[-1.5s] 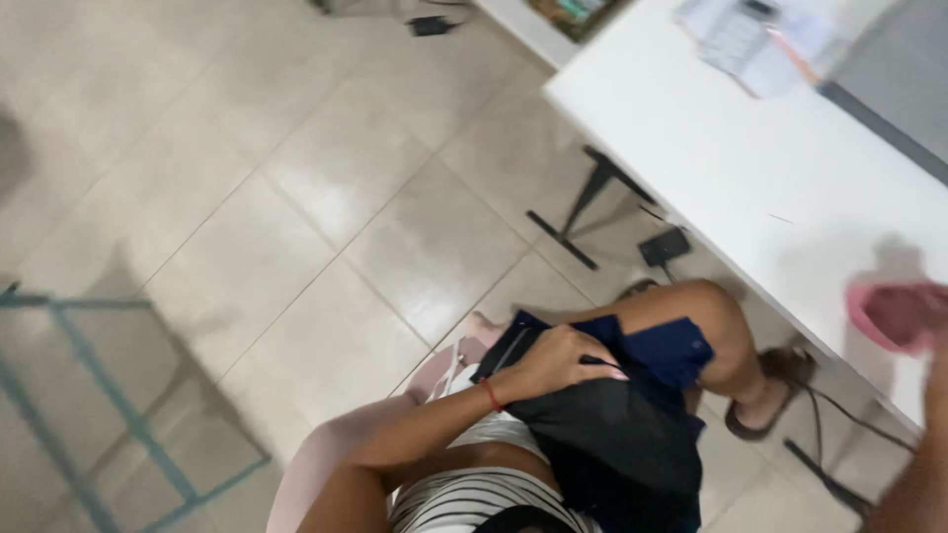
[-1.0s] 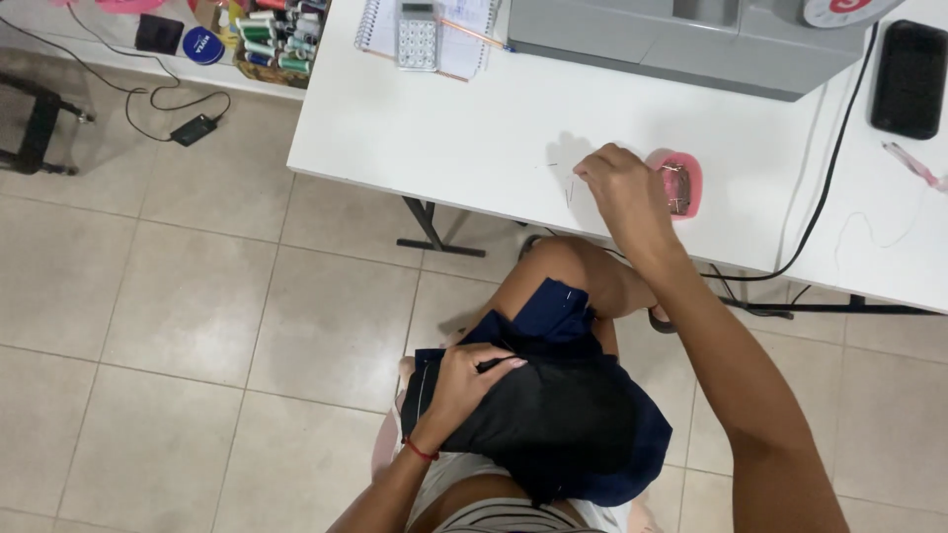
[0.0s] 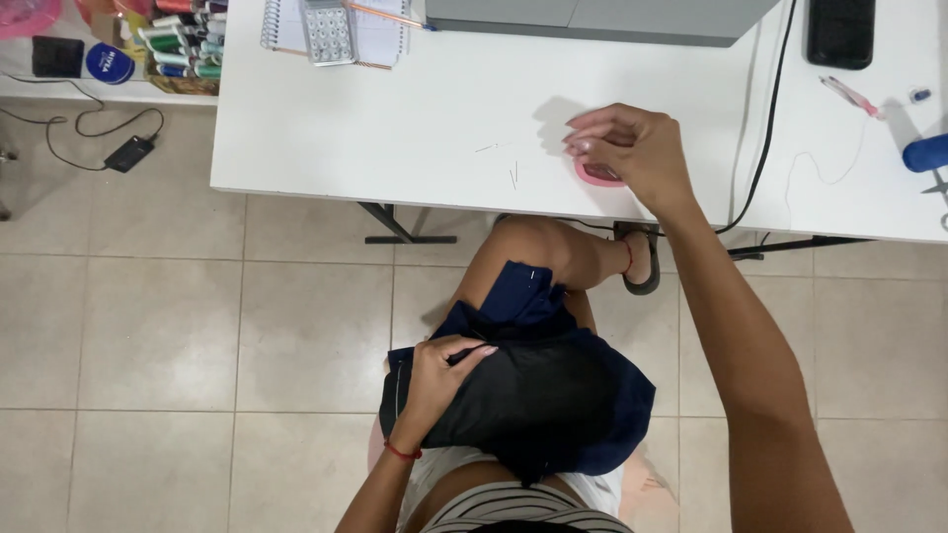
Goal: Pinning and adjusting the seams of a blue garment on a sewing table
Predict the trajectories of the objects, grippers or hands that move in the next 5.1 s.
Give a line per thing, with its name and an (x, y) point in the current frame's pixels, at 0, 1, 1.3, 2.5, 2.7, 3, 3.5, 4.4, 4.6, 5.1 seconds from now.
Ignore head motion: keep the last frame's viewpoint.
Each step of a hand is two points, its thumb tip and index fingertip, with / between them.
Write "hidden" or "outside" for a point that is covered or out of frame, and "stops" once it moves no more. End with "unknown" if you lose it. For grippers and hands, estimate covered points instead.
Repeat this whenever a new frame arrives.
navy blue garment with black lining: (526, 382) (511, 373) (524, 371) (548, 360) (548, 359) (545, 362) (549, 359) (544, 376) stops
silver straight pin: (570, 150) (493, 398) (491, 396) (484, 390) (483, 388) (476, 400) hidden hidden hidden hidden
left hand: (493, 348)/(492, 348) (484, 357)/(487, 356) (485, 357)/(486, 351) (499, 371)/(502, 363) (495, 373)/(498, 367) (479, 373)/(478, 362) (473, 387)/(460, 369) (518, 403)/(514, 396) (511, 408)/(508, 403) (502, 401)/(500, 401)
right hand: (575, 150)/(570, 126) (504, 405)/(506, 403) (485, 522)/(479, 515) (485, 393)/(496, 389) (486, 390)/(502, 388) (479, 398)/(498, 397) (495, 400)/(514, 391) (555, 378)/(559, 370) (560, 377)/(562, 372) (566, 375)/(558, 370)

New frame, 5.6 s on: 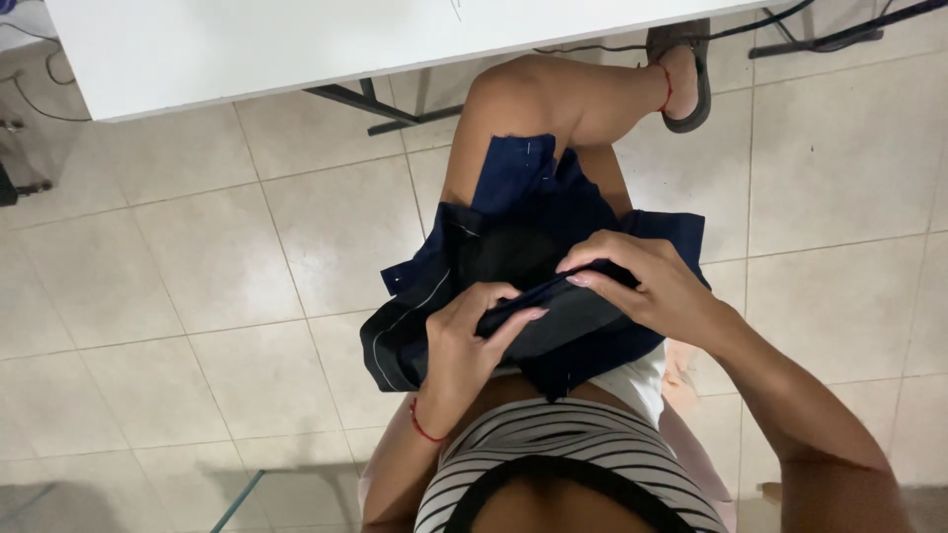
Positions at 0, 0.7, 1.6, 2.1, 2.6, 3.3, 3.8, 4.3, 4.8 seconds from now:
navy blue garment with black lining: (536, 274) (529, 273) (527, 281) (513, 275) (539, 252) (549, 248) (547, 248) (546, 251) (547, 258)
silver straight pin: hidden hidden outside (469, 90) (503, 308) (514, 304) (513, 303) (511, 307) (515, 313)
left hand: (544, 310)/(519, 289) (538, 316)/(528, 306) (504, 275)/(503, 276) (499, 270)/(497, 267) (499, 278)/(498, 275) (509, 286)/(513, 278) (513, 291)/(513, 281) (512, 287)/(514, 281) (507, 298)/(502, 282)
right hand: (573, 275)/(559, 273) (554, 296)/(555, 289) (464, 81)/(448, 5) (481, 103)/(474, 92) (515, 308)/(512, 301) (511, 311)/(532, 285) (512, 309)/(535, 292) (510, 312)/(533, 298) (520, 312)/(541, 303)

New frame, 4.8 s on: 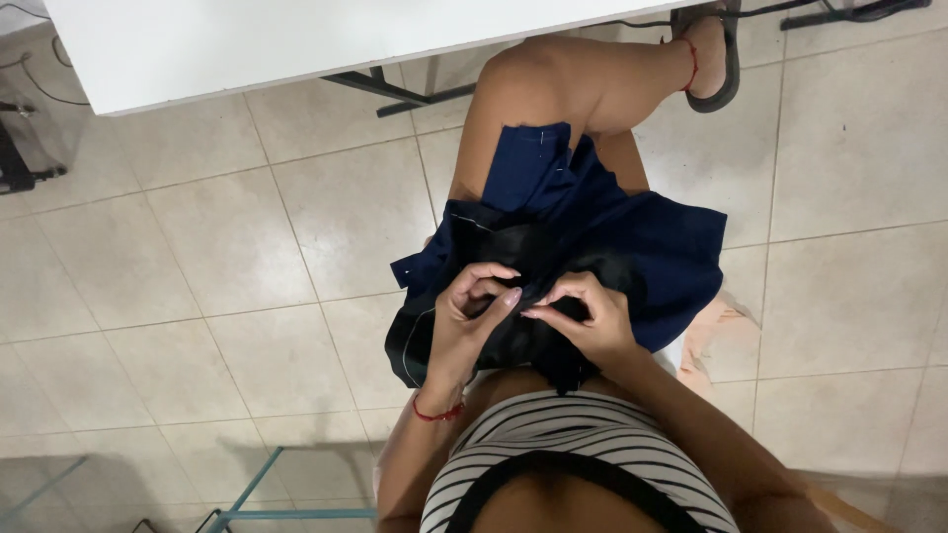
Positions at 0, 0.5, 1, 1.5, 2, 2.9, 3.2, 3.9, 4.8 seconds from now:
navy blue garment with black lining: (560, 252) (563, 254) (551, 271) (558, 292) (533, 298) (508, 272) (506, 266) (508, 271) (518, 269)
left hand: (518, 293)/(513, 276) (530, 313)/(524, 296) (531, 324)/(531, 308) (540, 377)/(539, 359) (410, 338)/(406, 326) (449, 327)/(447, 312) (451, 326)/(454, 316) (450, 346)/(463, 334) (486, 320)/(479, 307)
right hand: (532, 306)/(554, 298) (538, 323)/(563, 309) (565, 299)/(546, 296) (644, 323)/(638, 300) (679, 289)/(683, 270) (486, 301)/(487, 300) (478, 296)/(461, 289) (492, 334)/(482, 316) (522, 302)/(516, 306)

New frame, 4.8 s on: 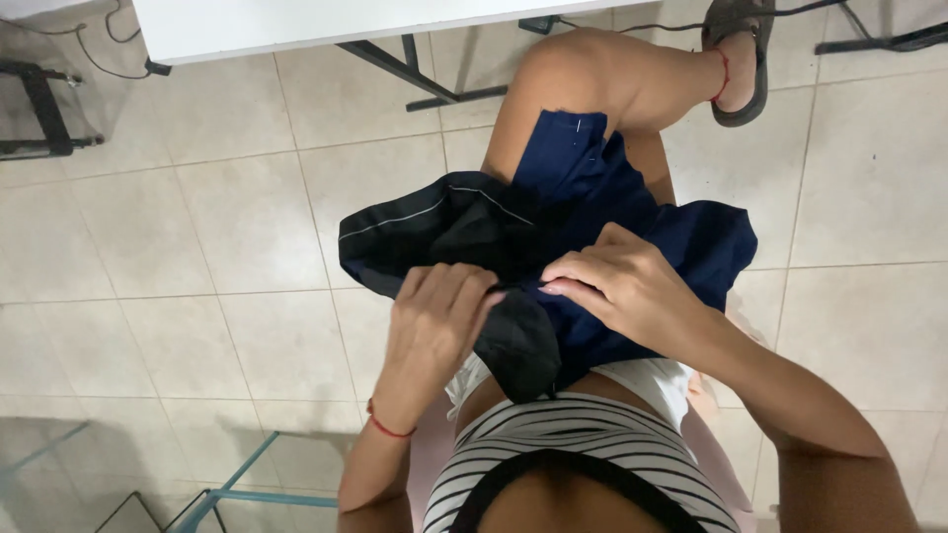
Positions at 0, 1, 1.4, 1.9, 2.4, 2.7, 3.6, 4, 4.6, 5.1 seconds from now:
navy blue garment with black lining: (548, 249) (543, 253) (538, 243) (551, 234) (564, 241) (563, 239) (567, 245) (558, 241) (573, 245) (561, 248)
silver straight pin: hidden outside outside (527, 268) (549, 276) (548, 276) hidden hidden hidden hidden
left hand: (511, 297)/(506, 284) (537, 258)/(534, 250) (530, 248)/(528, 242) (536, 255)/(535, 244) (545, 267)/(549, 259) (546, 264)/(553, 256) (537, 278)/(533, 252) (556, 309)/(554, 271) (566, 315)/(572, 304) (549, 298)/(561, 289)
right hand: (548, 281)/(542, 286) (522, 29)/outside (536, 15)/(540, 14) (532, 283)/(539, 278) (542, 285)/(547, 289) (536, 284)/(539, 285) (560, 299)/(575, 285) (566, 293)/(576, 286) unknown

